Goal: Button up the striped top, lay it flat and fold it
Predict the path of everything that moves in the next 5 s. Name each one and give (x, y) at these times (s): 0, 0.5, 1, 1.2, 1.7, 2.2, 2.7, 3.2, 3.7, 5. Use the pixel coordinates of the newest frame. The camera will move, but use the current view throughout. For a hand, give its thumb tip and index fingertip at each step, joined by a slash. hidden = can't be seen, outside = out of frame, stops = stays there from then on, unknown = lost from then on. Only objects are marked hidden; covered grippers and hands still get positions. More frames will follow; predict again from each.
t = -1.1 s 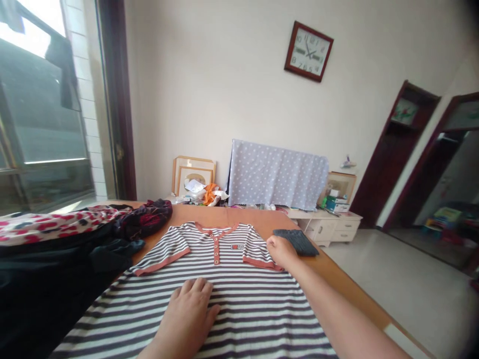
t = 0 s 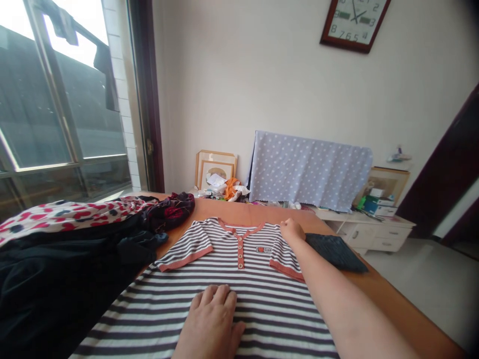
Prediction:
striped top with orange trim: (239, 294) (240, 295) (241, 297) (240, 299) outside outside outside outside outside outside
left hand: (241, 322)/(241, 301) (241, 324)/(241, 305) (242, 327)/(238, 310) (242, 328)/(236, 309) (249, 328)/(238, 308) (250, 328)/(238, 310) outside outside unknown
right hand: (284, 223)/(285, 225) (268, 234)/(276, 229) (274, 247)/(280, 238) (288, 248)/(285, 245) (353, 353)/(337, 336) outside outside outside outside unknown

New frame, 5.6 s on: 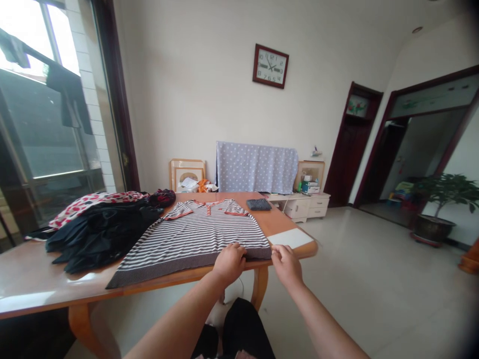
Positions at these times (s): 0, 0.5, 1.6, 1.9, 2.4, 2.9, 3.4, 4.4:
left hand: (243, 259)/(246, 258) (243, 251)/(242, 255) (241, 259)/(242, 261) (241, 260)/(241, 263) (240, 264)/(242, 265) (210, 259)/(216, 258) (208, 266)/(213, 262) (189, 270)/(195, 269)
right hand: (276, 253)/(272, 249) (260, 256)/(257, 254) (265, 260)/(261, 259) (266, 261)/(263, 260) (273, 259)/(267, 257) (250, 255)/(244, 252) (231, 258)/(230, 261) (224, 264)/(219, 264)

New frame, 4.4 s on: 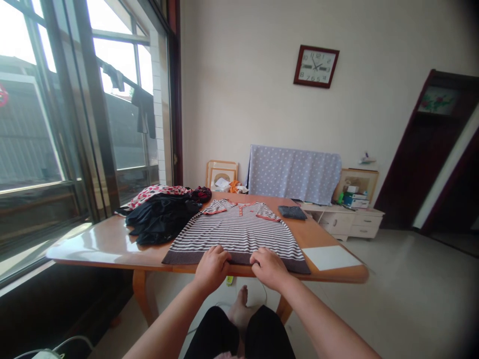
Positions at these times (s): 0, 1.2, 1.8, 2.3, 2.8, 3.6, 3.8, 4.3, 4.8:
left hand: (225, 263)/(230, 263) (183, 257)/(182, 259) (188, 253)/(188, 251) (195, 246)/(194, 239) (194, 247)/(188, 238) (204, 236)/(195, 228) (207, 230)/(200, 225) (207, 229)/(200, 224) (207, 223)/(202, 224)
right hand: (257, 265)/(251, 264) (233, 264)/(228, 262) (237, 260)/(237, 253) (275, 244)/(280, 239) (279, 248)/(287, 242) (274, 242)/(280, 237) (273, 235)/(279, 231) stops

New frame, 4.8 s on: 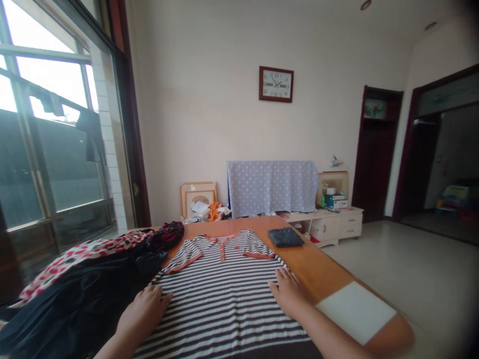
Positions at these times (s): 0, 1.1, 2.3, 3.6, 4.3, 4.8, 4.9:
striped top with orange trim: (223, 285) (223, 285) (226, 280) (228, 288) (230, 297) (223, 315) (223, 321)
left hand: (171, 295)/(165, 295) (176, 297)/(169, 283) (187, 241)/(188, 238) (198, 245)/(197, 245) (193, 264)/(193, 263) (168, 326)/(167, 323) (161, 339)/(161, 334)
right hand: (272, 283)/(277, 271) (271, 281)/(279, 268) (258, 233)/(257, 232) (248, 234)/(247, 233) (255, 255)/(256, 253) (280, 301)/(278, 297) (285, 309)/(282, 305)

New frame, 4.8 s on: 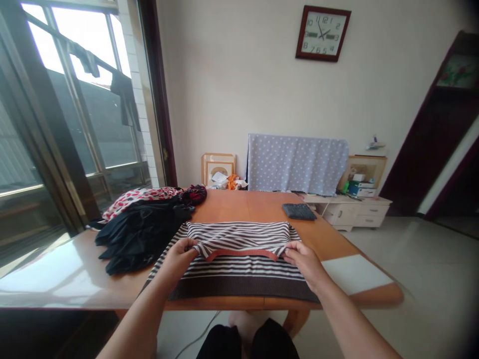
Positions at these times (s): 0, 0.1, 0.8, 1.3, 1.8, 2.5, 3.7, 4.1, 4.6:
striped top with orange trim: (238, 253) (238, 258) (238, 262) (237, 263) (238, 266) (238, 261) (238, 258) stops
left hand: (201, 249)/(199, 248) (197, 255)/(196, 253) (188, 286)/(197, 266) (205, 282)/(210, 280) (206, 283)/(205, 289) (175, 245)/(177, 244) (185, 224)/(187, 220) (190, 222)/(189, 217) (201, 234)/(197, 229)
right hand: (286, 251)/(284, 249) (289, 257)/(287, 254) (300, 283)/(291, 266) (288, 278)/(279, 274) (293, 280)/(288, 285) (297, 256)/(293, 255) (292, 252)/(290, 256) (293, 251)/(290, 255) (297, 243)/(294, 246)

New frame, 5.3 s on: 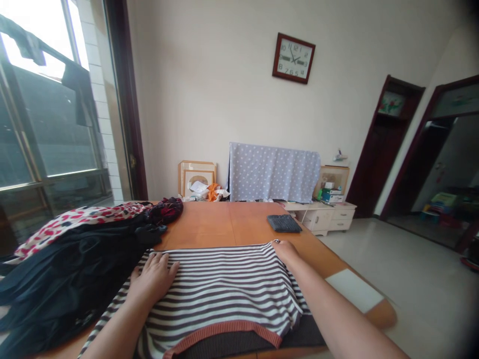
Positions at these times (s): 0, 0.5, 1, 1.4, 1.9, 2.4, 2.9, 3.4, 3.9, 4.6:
striped top with orange trim: (222, 290) (222, 291) (221, 293) (221, 293) (221, 293) (221, 293) (221, 296) (223, 295) (227, 298) (224, 300)
left hand: (176, 263)/(169, 255) (175, 263)/(169, 255) (177, 262)/(169, 256) (177, 263)/(169, 256) (178, 263)/(171, 256) (186, 268)/(185, 261) (173, 358)/(189, 333) (166, 336)/(175, 333) (175, 280)/(177, 277) (180, 343)/(177, 343)
right hand: (272, 242)/(273, 250) (277, 243)/(277, 247) (270, 246)/(272, 238) (262, 255)/(263, 247) (226, 315)/(219, 289) (231, 314)/(222, 295) (284, 312)/(267, 299) (285, 306)/(275, 301) (280, 271)/(272, 266) (296, 331)/(286, 326)

